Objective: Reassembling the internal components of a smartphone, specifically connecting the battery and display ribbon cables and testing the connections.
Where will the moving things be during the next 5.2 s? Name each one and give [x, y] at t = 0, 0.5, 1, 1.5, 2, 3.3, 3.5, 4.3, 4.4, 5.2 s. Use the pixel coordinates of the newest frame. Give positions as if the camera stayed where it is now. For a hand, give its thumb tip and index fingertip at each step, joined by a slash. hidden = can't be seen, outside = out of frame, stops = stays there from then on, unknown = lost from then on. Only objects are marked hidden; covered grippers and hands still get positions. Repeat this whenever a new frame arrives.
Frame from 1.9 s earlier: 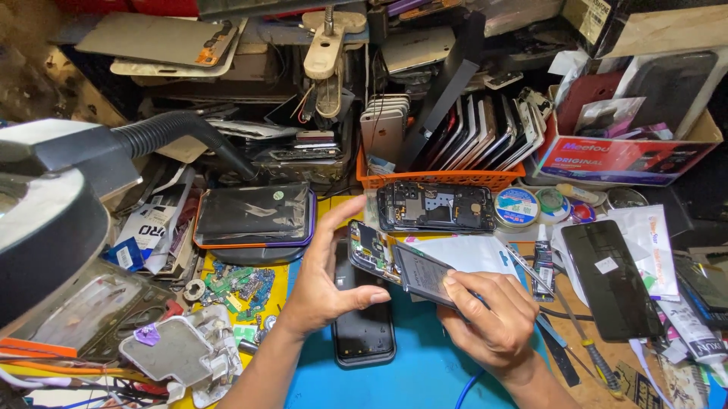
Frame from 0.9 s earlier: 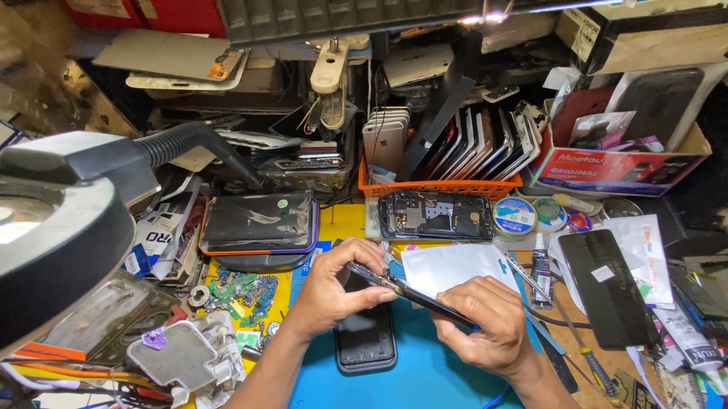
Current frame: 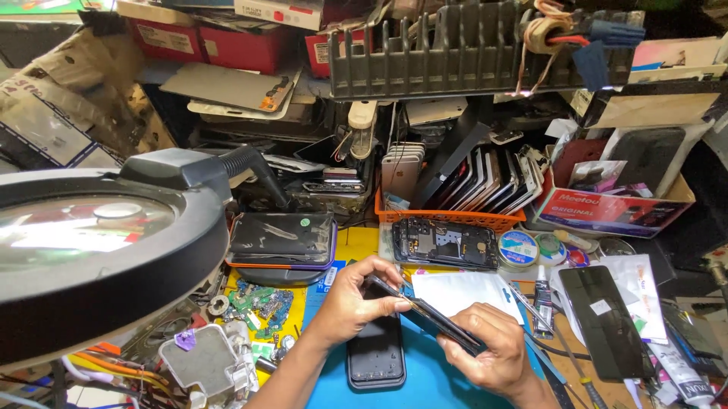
left hand: [408, 305]/[400, 283] [407, 298]/[400, 280] [398, 282]/[398, 277] stops

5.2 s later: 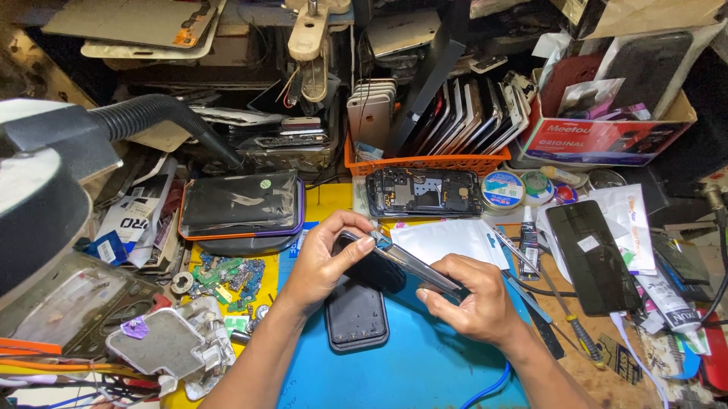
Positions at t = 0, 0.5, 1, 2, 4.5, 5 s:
opened smartphone with loose battery: [398, 270] [397, 270] [397, 269] [397, 268] [401, 248] [400, 251]
right hand: [421, 292]/[427, 280] [421, 292]/[425, 281] [421, 292]/[426, 280] [422, 289]/[426, 278] [430, 268]/[426, 263] [428, 269]/[426, 263]

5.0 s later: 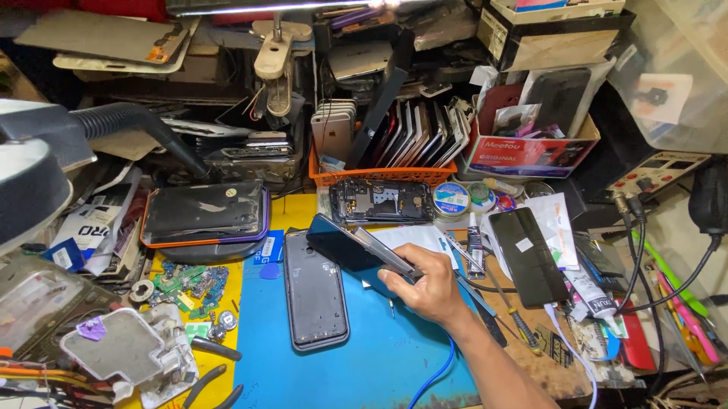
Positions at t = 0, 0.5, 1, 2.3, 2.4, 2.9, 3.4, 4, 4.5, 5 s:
opened smartphone with loose battery: [358, 251] [358, 252] [368, 257] [358, 262] [357, 263] [362, 256] [353, 234] [338, 242] [318, 233] [318, 257]
copper precision screwdriver: [391, 307] [391, 307] [391, 307] [391, 307] [391, 307] [391, 307] [391, 307] [391, 307] [391, 307] [388, 292]
right hand: [384, 267]/[382, 262] [386, 268]/[383, 263] [386, 274]/[390, 270] [377, 284]/[383, 275] [375, 285]/[382, 276] [383, 278]/[386, 270] [377, 270]/[381, 266] [359, 294]/[366, 277] [416, 253]/[416, 252] [383, 295]/[409, 295]

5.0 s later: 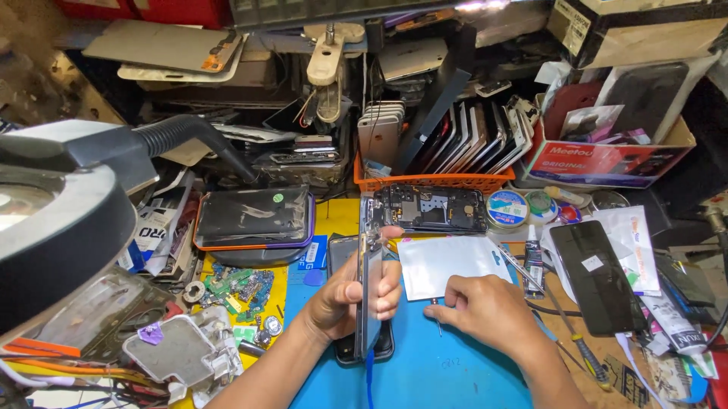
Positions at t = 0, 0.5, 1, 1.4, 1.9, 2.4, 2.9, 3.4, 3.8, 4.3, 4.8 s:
opened smartphone with loose battery: [367, 273] [370, 274] [380, 260] [390, 258] [380, 269] [375, 271] [377, 277] stops
copper precision screwdriver: [436, 307] [446, 320] [439, 305] [439, 321] [453, 322] [439, 316] [480, 293] [467, 293] stops
left hand: [359, 292]/[400, 233] [368, 300]/[404, 224] [399, 275]/[379, 224] [412, 274]/[380, 236] [370, 252]/[373, 246] [365, 248]/[371, 231] [366, 251]/[356, 259] [369, 252]/[360, 260] [369, 253]/[367, 252] [370, 252]/[368, 252] [371, 252]/[363, 258]
right hand: [429, 309]/[458, 311] [457, 331]/[452, 322] [458, 295]/[450, 293] [411, 305]/[419, 297] [410, 311]/[414, 307] [403, 322]/[408, 290] [449, 289]/[440, 278] [425, 288]/[425, 280] stops

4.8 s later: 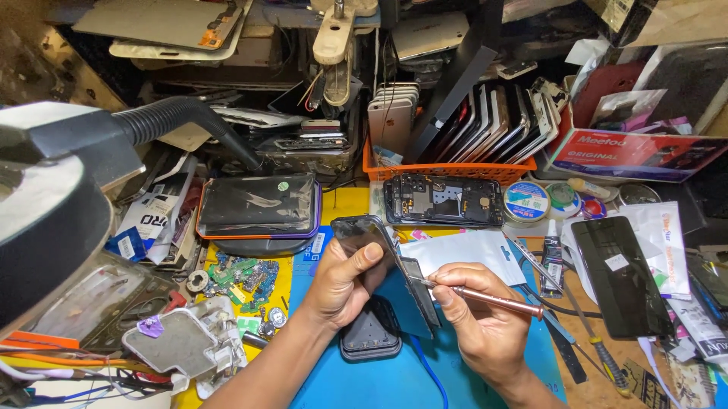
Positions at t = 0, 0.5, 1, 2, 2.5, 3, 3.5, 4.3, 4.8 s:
left hand: [381, 246]/[372, 251] [381, 245]/[379, 240] [381, 245]/[381, 238] [381, 244]/[383, 232] [383, 245]/[379, 242] stops

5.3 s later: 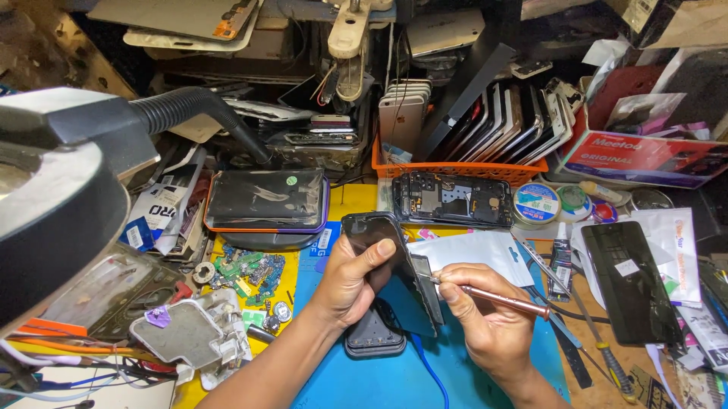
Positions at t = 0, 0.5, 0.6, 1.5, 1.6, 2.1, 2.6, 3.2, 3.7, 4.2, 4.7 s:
opened smartphone with loose battery: [394, 272] [394, 272] [394, 272] [377, 252] [374, 249] [360, 237] [362, 237] [389, 256] [402, 250] [362, 220] [366, 223]
copper precision screwdriver: [490, 295] [490, 296] [490, 296] [440, 265] [435, 260] [448, 255] stops
blue charging cable: [432, 371] [432, 371] [432, 371] [432, 371] [432, 371] [436, 381] [439, 385] [427, 383] [434, 375] [435, 366] [437, 373]
left hand: [393, 242]/[388, 238] [393, 242]/[391, 238] [393, 242]/[391, 237] [370, 221]/[371, 206] [365, 219]/[364, 204] [343, 205]/[337, 196] [342, 206]/[338, 196] [389, 233]/[390, 221] [418, 262]/[425, 247] [358, 213]/[362, 192] [362, 217]/[365, 195]
right hand: [445, 287]/[444, 281] [445, 287]/[444, 280] [444, 287]/[444, 281] [446, 283]/[457, 273] [444, 277]/[449, 268] [397, 308]/[408, 291] [413, 297]/[418, 293] [412, 296]/[421, 284] [425, 292]/[437, 279] [437, 279]/[437, 251] [410, 297]/[411, 287]

